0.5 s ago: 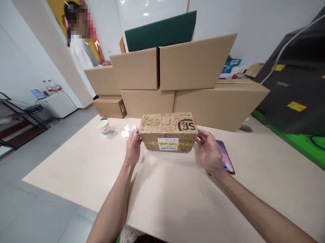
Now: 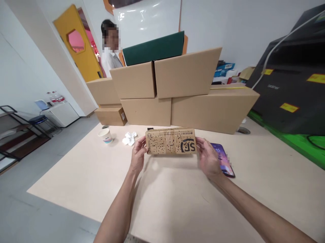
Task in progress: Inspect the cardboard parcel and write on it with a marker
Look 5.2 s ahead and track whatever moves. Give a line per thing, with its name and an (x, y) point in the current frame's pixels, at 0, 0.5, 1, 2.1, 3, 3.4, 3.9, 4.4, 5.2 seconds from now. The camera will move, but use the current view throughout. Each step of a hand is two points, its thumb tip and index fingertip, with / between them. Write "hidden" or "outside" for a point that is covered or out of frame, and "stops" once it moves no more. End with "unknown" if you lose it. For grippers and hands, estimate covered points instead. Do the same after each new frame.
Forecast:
speckled cardboard parcel with yellow tape: (171, 142) (168, 145) (169, 139) (171, 132) (177, 134) (163, 133) (162, 133) (165, 134) (164, 144)
left hand: (148, 146)/(146, 136) (145, 141)/(149, 138) (148, 144)/(148, 135) (153, 141)/(145, 128) (151, 143)/(156, 133) (142, 138)/(147, 132) (140, 136)/(147, 131) (132, 136)/(145, 132) (155, 140)/(154, 137)
right hand: (203, 141)/(196, 138) (200, 140)/(193, 140) (204, 139)/(197, 138) (195, 145)/(199, 136) (198, 145)/(192, 148) (185, 150)/(181, 149) (195, 144)/(192, 143) (196, 133)/(182, 132) (187, 142)/(184, 140)

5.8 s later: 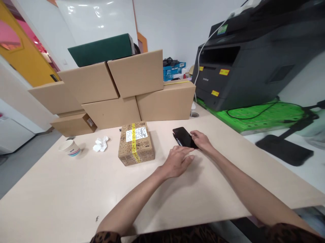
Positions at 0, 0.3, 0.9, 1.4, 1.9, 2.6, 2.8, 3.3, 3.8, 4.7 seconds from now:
speckled cardboard parcel with yellow tape: (136, 143) (136, 143) (136, 143) (136, 143) (136, 143) (134, 138) (131, 134) (137, 144) (135, 142) (136, 132)
black marker pen: (178, 140) (168, 137) (170, 146) (172, 153) (169, 155) (168, 137) stops
left hand: (194, 156)/(199, 151) (183, 149)/(181, 150) unknown
right hand: (193, 135)/(188, 133) (191, 137)/(187, 135) (187, 137)/(184, 138) (188, 137)/(185, 139) (171, 155)/(172, 154) (149, 135)/(144, 134) (153, 131)/(147, 129) (159, 131)/(154, 128) (157, 133)/(153, 132) (158, 131)/(153, 138)

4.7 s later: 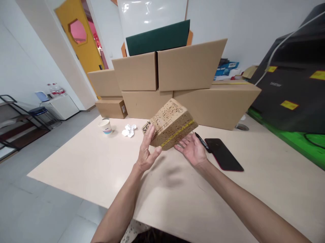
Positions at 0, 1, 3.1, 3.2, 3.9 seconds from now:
speckled cardboard parcel with yellow tape: (170, 125) (170, 122) (168, 138) (167, 137) (171, 132)
left hand: (161, 145)/(154, 126) (162, 140)/(156, 129) (143, 131)/(141, 125) unknown
right hand: (192, 131)/(183, 137) (189, 129)/(191, 123) (194, 122)/(190, 124) (191, 124)/(188, 127) (196, 121)/(191, 125)

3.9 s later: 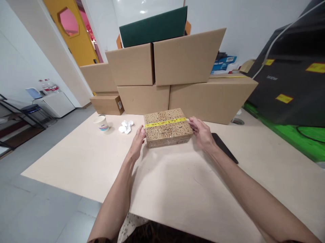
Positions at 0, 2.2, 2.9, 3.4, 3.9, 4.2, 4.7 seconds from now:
speckled cardboard parcel with yellow tape: (168, 128) (175, 125) (174, 128) (173, 133) (174, 139) (175, 158) (177, 161)
left hand: (144, 127)/(146, 125) (159, 138)/(161, 131) (153, 132)/(152, 127) (145, 129)/(149, 126) (143, 126)/(150, 130) (142, 132)/(153, 133) (152, 143)/(153, 132)

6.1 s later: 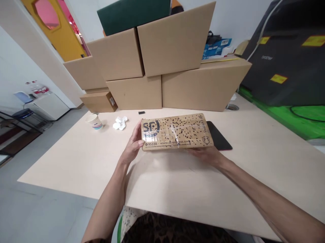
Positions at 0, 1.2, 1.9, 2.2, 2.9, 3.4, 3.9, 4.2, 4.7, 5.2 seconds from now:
speckled cardboard parcel with yellow tape: (176, 132) (167, 127) (159, 128) (159, 128) (169, 127) (171, 131) stops
black marker pen: hidden hidden (190, 124) (189, 121) (234, 109) (204, 135) (200, 140) (197, 141) (201, 142) (204, 137)
right hand: (187, 149)/(187, 132) (191, 137)/(192, 123) (190, 127)/(189, 124) (190, 128)/(185, 126) (226, 102)/(224, 108) (184, 139)/(180, 135) (175, 140)/(180, 146) (173, 141)/(180, 149) (174, 143)/(181, 152) (177, 140)/(185, 148)

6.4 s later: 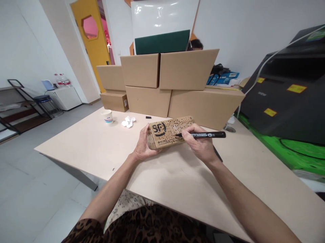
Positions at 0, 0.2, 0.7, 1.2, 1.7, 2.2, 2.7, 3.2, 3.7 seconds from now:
black marker pen: (202, 135) (195, 136) (199, 134) (200, 134) (205, 142) (187, 156) (187, 156) (187, 156) hidden
black smartphone: (218, 154) (218, 154) (218, 154) (218, 154) (218, 154) (218, 154) (209, 148) (238, 140) hidden
left hand: (162, 151)/(153, 124) (161, 151)/(151, 123) (161, 151)/(150, 123) (161, 152)/(150, 124) (160, 147)/(147, 121) (155, 141)/(147, 120) (145, 136)/(132, 120) (173, 161)/(173, 144) (176, 151)/(170, 134)
right hand: (182, 131)/(186, 139) (179, 132)/(183, 139) (181, 129)/(182, 135) (183, 127)/(184, 134) (198, 138)/(194, 137) (196, 147)/(194, 141) (197, 146)/(212, 140) (212, 133)/(209, 132) (177, 137)/(177, 129)

